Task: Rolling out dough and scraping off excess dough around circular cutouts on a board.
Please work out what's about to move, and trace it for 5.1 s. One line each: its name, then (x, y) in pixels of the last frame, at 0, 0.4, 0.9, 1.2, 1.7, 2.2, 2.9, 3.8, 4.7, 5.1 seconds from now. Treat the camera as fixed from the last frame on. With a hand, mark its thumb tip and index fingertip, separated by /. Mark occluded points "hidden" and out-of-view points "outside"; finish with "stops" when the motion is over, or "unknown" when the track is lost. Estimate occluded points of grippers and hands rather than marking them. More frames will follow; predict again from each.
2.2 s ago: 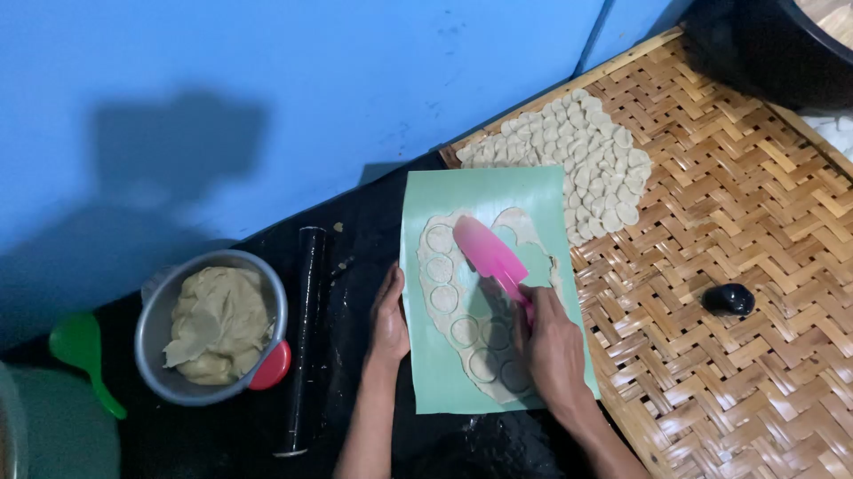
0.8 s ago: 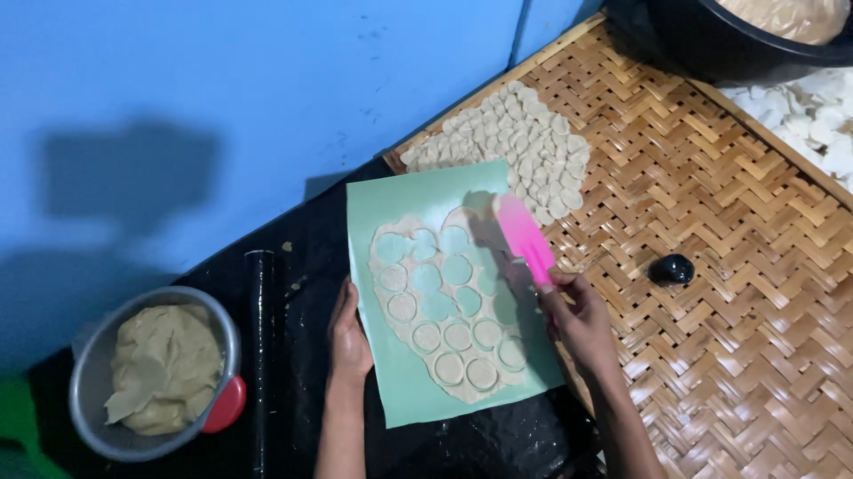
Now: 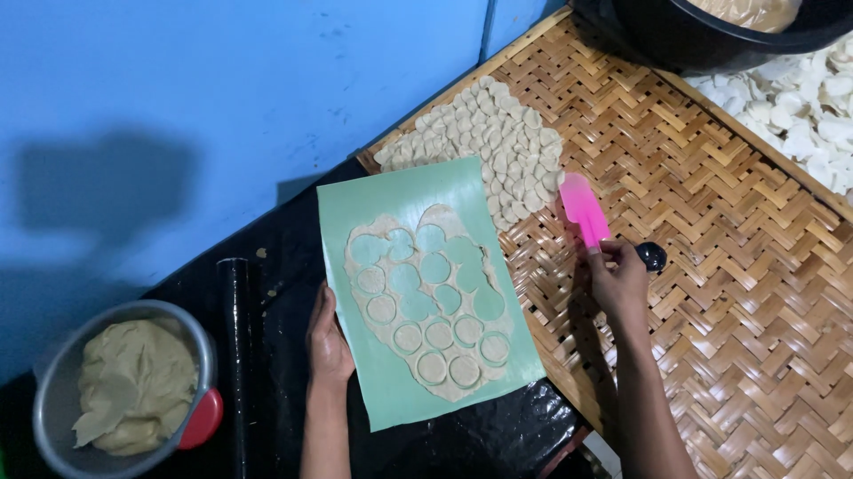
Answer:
pink spatula: (584, 213) (602, 211) (432, 281) (428, 294) (430, 282) (433, 284) (418, 289) (590, 191) (610, 187) (450, 276)
round dough cutout: (371, 279) (371, 279) (371, 279) (371, 279) (371, 279) (371, 279) (370, 279) (561, 163) stops
right hand: (592, 248)/(596, 247) (603, 247)/(619, 244) (473, 324)/(476, 302) (471, 340)/(474, 315) (471, 326)/(471, 307) (468, 325)/(473, 307) (459, 322)/(459, 312) (598, 229)/(609, 229) (613, 226)/(629, 226) (490, 317)/(493, 300)

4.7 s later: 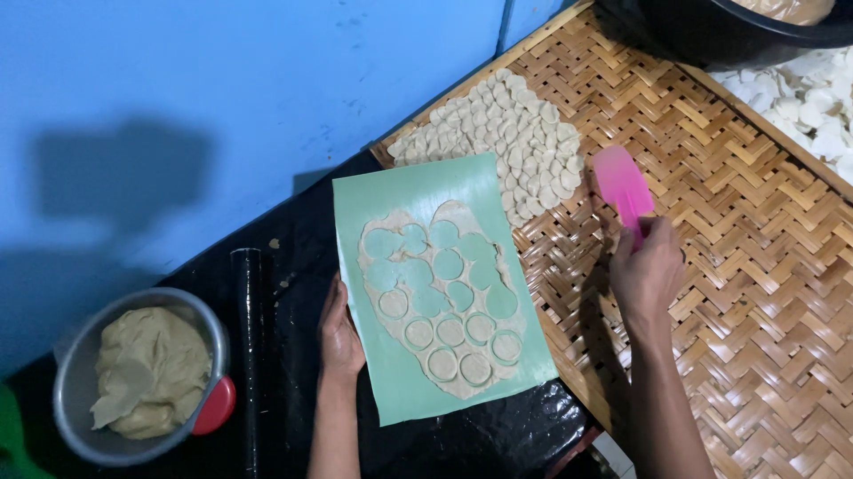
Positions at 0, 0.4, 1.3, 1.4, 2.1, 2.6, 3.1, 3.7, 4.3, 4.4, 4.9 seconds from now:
pink spatula: (625, 189) (461, 276) (441, 308) (440, 307) (552, 211) (603, 177) (610, 171) (449, 277) (492, 262) (500, 258) (556, 242)
green mat with rolled dough: (436, 287) (437, 288) (435, 287) (435, 288) (436, 287) (439, 288) (440, 288) (437, 281) (429, 284) (430, 292) (409, 253)
round dough cutout: (393, 303) (393, 303) (393, 303) (393, 303) (524, 182) (576, 152) (570, 152) (570, 152) hidden hidden hidden
round dough cutout: (507, 346) (507, 346) (507, 346) (507, 346) (507, 346) (507, 346) (507, 346) (507, 346) (513, 329) (518, 332) (499, 302)
round dough cutout: (480, 327) (480, 327) (480, 327) (480, 327) (480, 327) (480, 327) (480, 327) (480, 327) (481, 316) (488, 319) (470, 292)
round dough cutout: (420, 334) (420, 334) (420, 334) (420, 334) (420, 334) (420, 334) (420, 334) (420, 334) (426, 332) (430, 336) (413, 315)
round dough cutout: (450, 331) (450, 331) (450, 331) (450, 331) (450, 331) (450, 331) (450, 331) (450, 331) (456, 325) (461, 328) (443, 303)
round dough cutout: (444, 363) (444, 363) (444, 363) (444, 363) (444, 363) (444, 363) (444, 363) (444, 363) (455, 358) (461, 363) (444, 337)
left hand: (340, 286)/(352, 266) (341, 286)/(357, 263) (340, 285)/(354, 261) (341, 286)/(355, 262) (339, 285)/(355, 265) (343, 285)/(358, 264) (344, 286)/(358, 266) (344, 282)/(360, 262) (369, 337)/(353, 276) (377, 344)/(350, 279) (357, 322)/(367, 293)
right hand: (628, 228)/(644, 229) (501, 318)/(504, 300) (481, 344)/(486, 326) (481, 341)/(484, 323) (570, 259)/(573, 254) (609, 215)/(612, 214) (616, 208)/(627, 208) (499, 308)/(498, 290) (526, 304)/(533, 289) (534, 302)/(544, 287) (582, 300)/(591, 288)

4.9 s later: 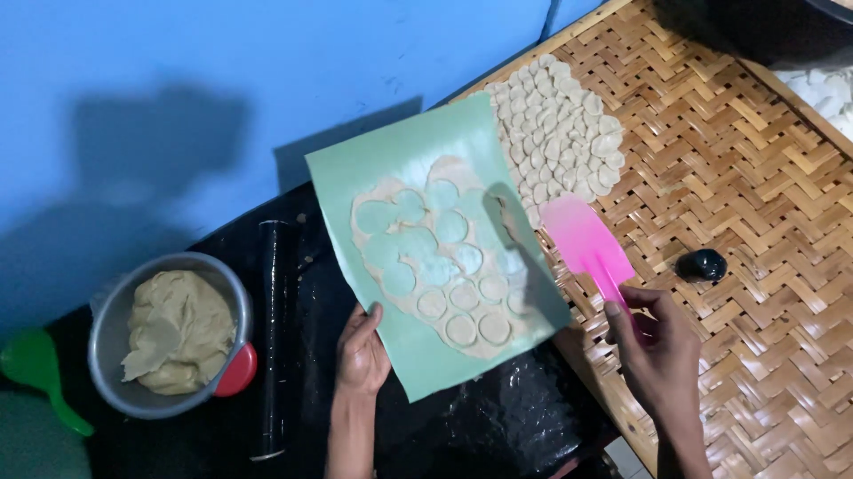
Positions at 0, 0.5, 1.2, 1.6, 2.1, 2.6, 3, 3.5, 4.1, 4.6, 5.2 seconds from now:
pink spatula: (589, 245) (556, 263) (542, 268) (571, 244) (649, 170) (652, 160) (672, 161) (689, 183) (524, 262) stops
green mat with rolled dough: (435, 242) (405, 206) (401, 208) (406, 208) stops
round dough cutout: (521, 301) (499, 253) (496, 252) (533, 214) (631, 135) (627, 127) stops
round dough cutout: (493, 287) (471, 244) (470, 243) (471, 242) (472, 240) (474, 240) (474, 239) stops
round dough cutout: (432, 305) (415, 267) stops
round dough cutout: (464, 295) (444, 254) stops
round dough cutout: (461, 330) (445, 286) stops
left hand: (377, 306)/(389, 278) (363, 272)/(362, 248) (361, 273)/(361, 249) (362, 271)/(360, 248) (364, 271)/(368, 255) (367, 273)/(368, 253) (368, 272)/(372, 257) (366, 273)/(370, 253) (361, 273)/(364, 255) (363, 273)/(372, 266) (363, 274)/(371, 261)
right hand: (611, 308)/(622, 296) (582, 309)/(593, 299) (570, 309)/(581, 297) (595, 294)/(593, 290) (650, 212)/(656, 212) (652, 196)/(658, 198) (668, 196)/(687, 198) (680, 227)/(697, 227) (559, 305)/(569, 289) (552, 294)/(565, 283) (550, 306)/(568, 296)

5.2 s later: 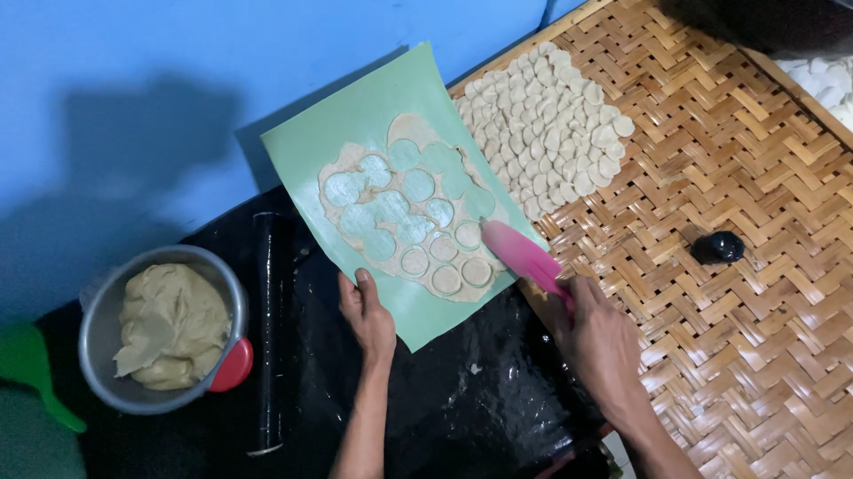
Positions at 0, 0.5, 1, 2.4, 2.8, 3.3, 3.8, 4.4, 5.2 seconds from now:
pink spatula: (524, 255) (529, 252) (519, 248) (648, 165) (660, 174) (680, 184) (480, 266) (468, 269) (460, 274)
round dough cutout: (468, 234) (470, 236) (468, 234) (622, 135) (625, 136) (625, 136) hidden hidden hidden
right hand: (550, 304)/(568, 293) (553, 296)/(567, 288) (546, 287)/(559, 277) (652, 206)/(657, 207) (660, 210)/(678, 212) (676, 224)/(695, 226) (517, 309)/(524, 297) (502, 312)/(514, 300) (495, 309)/(502, 300)

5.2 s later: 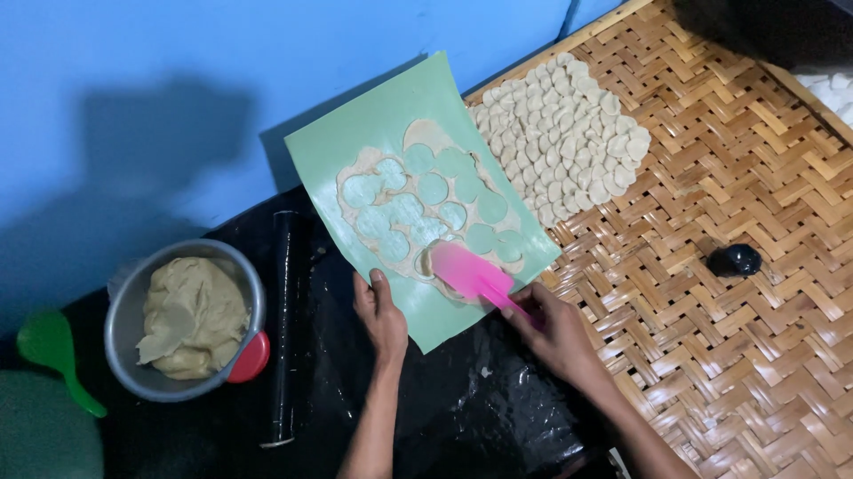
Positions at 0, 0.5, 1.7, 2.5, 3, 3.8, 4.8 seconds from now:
pink spatula: (473, 275) (562, 231) (691, 187) (518, 253) (512, 266) (505, 262) (679, 187)
round dough cutout: (428, 261) (531, 198) (661, 150) stops
round dough cutout: hidden (455, 251) (459, 251) (459, 249) (458, 253) (456, 251) (653, 152)
right hand: (508, 311)/(515, 302) (580, 281)/(580, 277) (689, 224)/(709, 224) (550, 294)/(561, 285) (539, 309)/(553, 300) (534, 301)/(545, 287) (677, 231)/(687, 232)

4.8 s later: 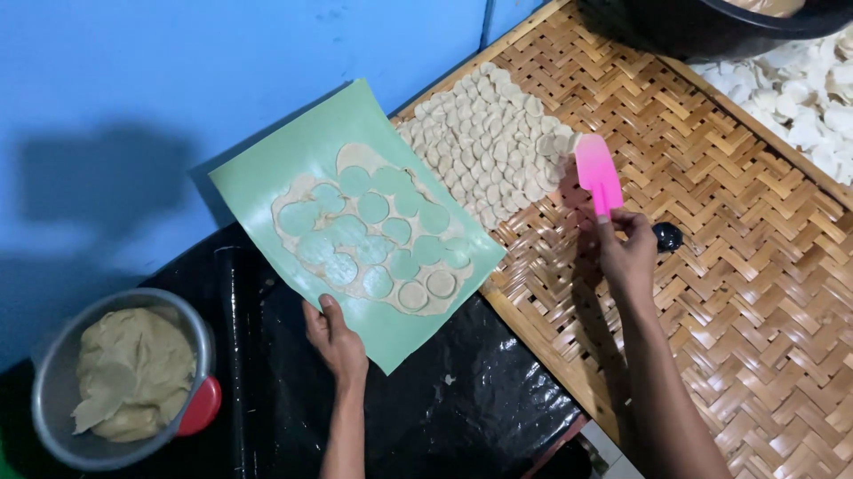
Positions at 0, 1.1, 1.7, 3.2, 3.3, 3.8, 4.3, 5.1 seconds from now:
pink spatula: (598, 176) (556, 201) (466, 287) (454, 293) (453, 295) (530, 232) (594, 186) (549, 202)
round dough cutout: (412, 295) (413, 293) (413, 291) (409, 295) (409, 295) (499, 205) (558, 172) (555, 171)
right hand: (603, 217)/(612, 216) (572, 246)/(584, 238) (503, 323)/(516, 313) (494, 326)/(498, 312) (494, 324)/(498, 314) (558, 276)/(554, 271) (603, 225)/(607, 225) (565, 240)/(570, 237)

